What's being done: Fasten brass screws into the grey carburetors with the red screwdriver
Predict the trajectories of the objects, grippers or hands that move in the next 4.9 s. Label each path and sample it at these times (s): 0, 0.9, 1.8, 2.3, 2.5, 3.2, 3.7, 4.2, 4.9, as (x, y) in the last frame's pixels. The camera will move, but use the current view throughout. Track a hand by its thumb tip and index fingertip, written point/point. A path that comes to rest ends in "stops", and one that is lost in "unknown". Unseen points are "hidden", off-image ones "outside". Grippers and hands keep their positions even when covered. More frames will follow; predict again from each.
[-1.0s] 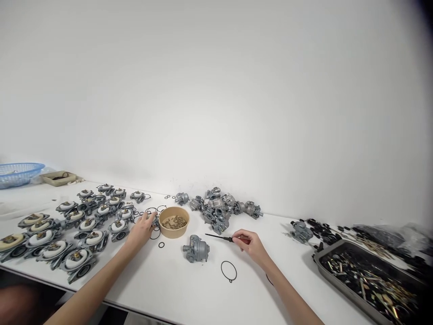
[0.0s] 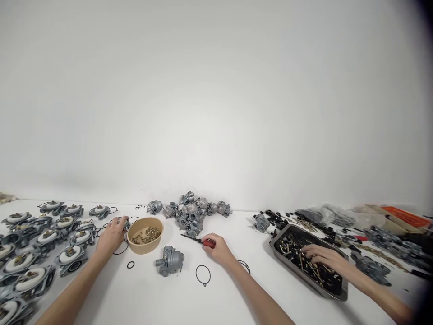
red-handled screwdriver: (202, 241) (210, 228) (207, 239) stops
left hand: (123, 227)/(127, 220) (176, 251)/(178, 244) (174, 274)/(177, 255) stops
right hand: (204, 247)/(201, 243) (209, 225)/(210, 228) (207, 239)/(209, 239) stops

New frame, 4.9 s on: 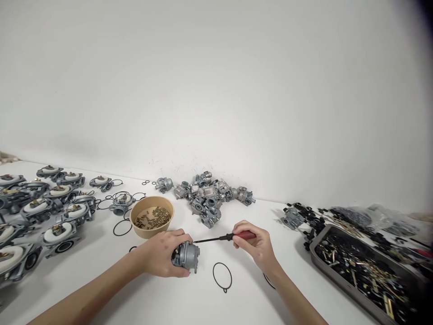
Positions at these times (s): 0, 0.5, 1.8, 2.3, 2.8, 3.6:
right hand: (234, 237)/(234, 236) (230, 237)/(231, 237) (231, 233)/(228, 233) (233, 232)/(229, 233) (232, 232)/(228, 237) (225, 239)/(221, 238)

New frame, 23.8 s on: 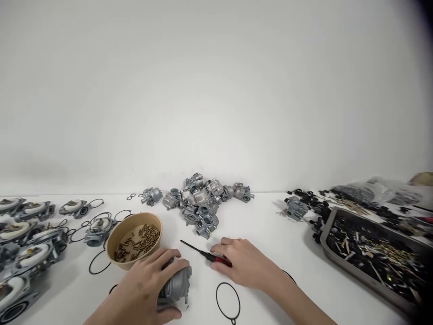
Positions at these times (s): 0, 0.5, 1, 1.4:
red-handled screwdriver: (212, 257) (215, 262) (202, 254) (202, 254)
grey carburetor with closed bowl: (173, 285) (169, 286) (176, 293) (185, 300)
left hand: (174, 316)/(189, 268) (172, 276)/(175, 273) (170, 322)/(182, 276) (183, 317)/(190, 281)
right hand: (215, 261)/(213, 257) (218, 264)/(212, 261) (195, 274)/(188, 275) (194, 280)/(191, 289)

